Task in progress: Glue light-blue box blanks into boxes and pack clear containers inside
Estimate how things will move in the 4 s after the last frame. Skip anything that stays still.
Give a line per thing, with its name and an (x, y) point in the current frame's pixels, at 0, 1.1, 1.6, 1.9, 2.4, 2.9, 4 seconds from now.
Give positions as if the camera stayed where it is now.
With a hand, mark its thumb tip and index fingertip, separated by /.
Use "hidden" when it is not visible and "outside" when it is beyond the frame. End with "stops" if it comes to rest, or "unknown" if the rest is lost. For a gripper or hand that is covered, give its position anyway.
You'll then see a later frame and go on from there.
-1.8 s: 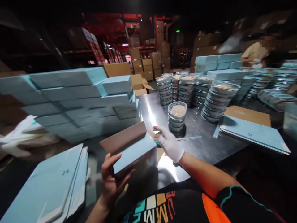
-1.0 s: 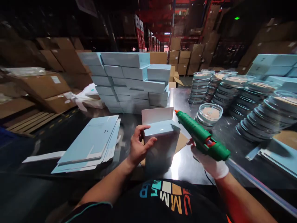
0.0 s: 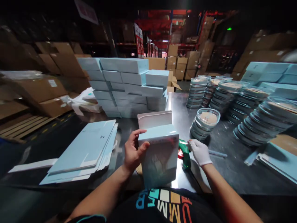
light-blue cardboard box: (159, 152) (156, 148) (164, 157) (162, 142) (160, 126) (163, 130) (159, 154)
clear round container: (207, 118) (207, 118) (207, 118) (209, 117) (214, 116) (219, 107) hidden
left hand: (149, 140)/(145, 132) (154, 153)/(156, 146) (156, 158)/(164, 143) unknown
right hand: (186, 138)/(188, 147) (173, 153)/(166, 146) (166, 157)/(165, 128) (204, 123)/(204, 120) (220, 118)/(216, 118) (229, 109)/(226, 109) (168, 158)/(167, 143)

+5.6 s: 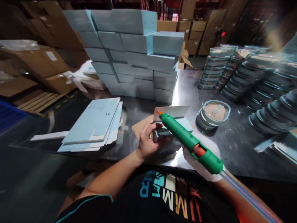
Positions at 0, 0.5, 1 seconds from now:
light-blue cardboard box: (171, 131) (166, 133) (164, 135)
green hot glue gun: hidden (207, 125) (192, 138)
left hand: (168, 137)/(162, 126) (161, 132)/(155, 123) (155, 128)/(152, 120)

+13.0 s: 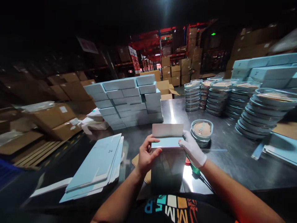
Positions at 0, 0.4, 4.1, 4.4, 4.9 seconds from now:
green hot glue gun: (194, 167) hidden hidden (199, 144) (194, 150)
light-blue cardboard box: (168, 155) (165, 162) (159, 151) (167, 149) (165, 150)
left hand: (161, 148)/(157, 142) (163, 156)/(164, 148) (146, 145)/(147, 141) (161, 147)/(157, 141) (163, 150)/(159, 144)
right hand: (176, 139)/(174, 131) (181, 156)/(176, 149) unknown

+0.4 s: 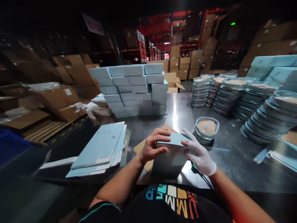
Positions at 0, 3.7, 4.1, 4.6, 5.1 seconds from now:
green hot glue gun: hidden hidden (206, 142) (199, 148) (194, 152)
light-blue cardboard box: (169, 155) (164, 144) (172, 143) (169, 143) (168, 147)
left hand: (168, 149)/(170, 141) (152, 137)/(152, 132) (166, 140)/(162, 134) (168, 143)/(164, 136) (160, 139)/(158, 134)

